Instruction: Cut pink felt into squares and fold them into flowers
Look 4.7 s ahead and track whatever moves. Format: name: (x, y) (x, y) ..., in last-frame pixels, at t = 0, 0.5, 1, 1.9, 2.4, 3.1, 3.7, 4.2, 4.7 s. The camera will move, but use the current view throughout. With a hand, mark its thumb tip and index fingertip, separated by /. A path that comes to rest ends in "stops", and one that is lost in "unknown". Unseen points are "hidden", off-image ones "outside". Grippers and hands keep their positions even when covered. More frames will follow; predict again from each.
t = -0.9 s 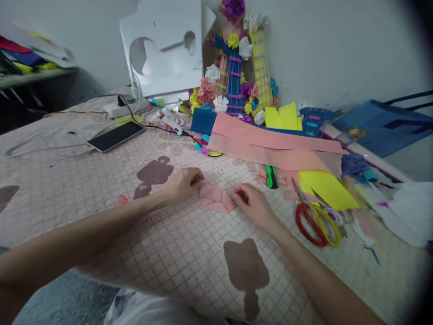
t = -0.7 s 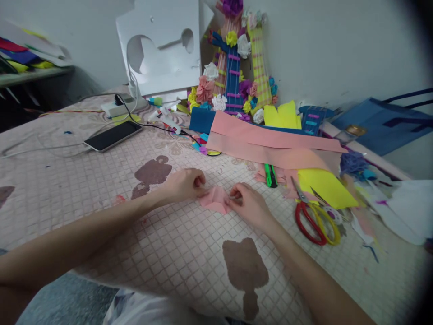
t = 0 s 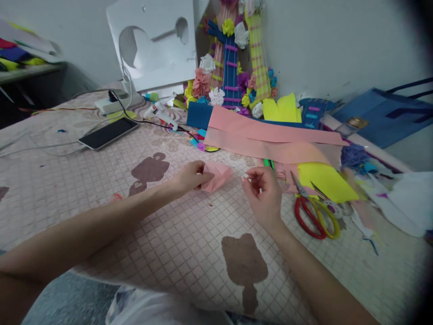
small pink felt square: (216, 177) (213, 172) (214, 191) (221, 201) stops
left hand: (213, 178)/(209, 177) (219, 183)/(221, 184) (210, 213)/(215, 200) (210, 204)/(209, 208) (211, 200)/(212, 204) (213, 199)/(207, 203) (213, 200)/(207, 202) (213, 200)/(220, 201) (205, 209)/(217, 206)
right hand: (243, 180)/(247, 177) (221, 196)/(218, 192) (233, 198)/(225, 198) (234, 211)/(227, 210) (230, 209)/(230, 210) (228, 205)/(230, 208) (227, 206)/(231, 208) (235, 211)/(224, 207) (237, 210)/(227, 200)

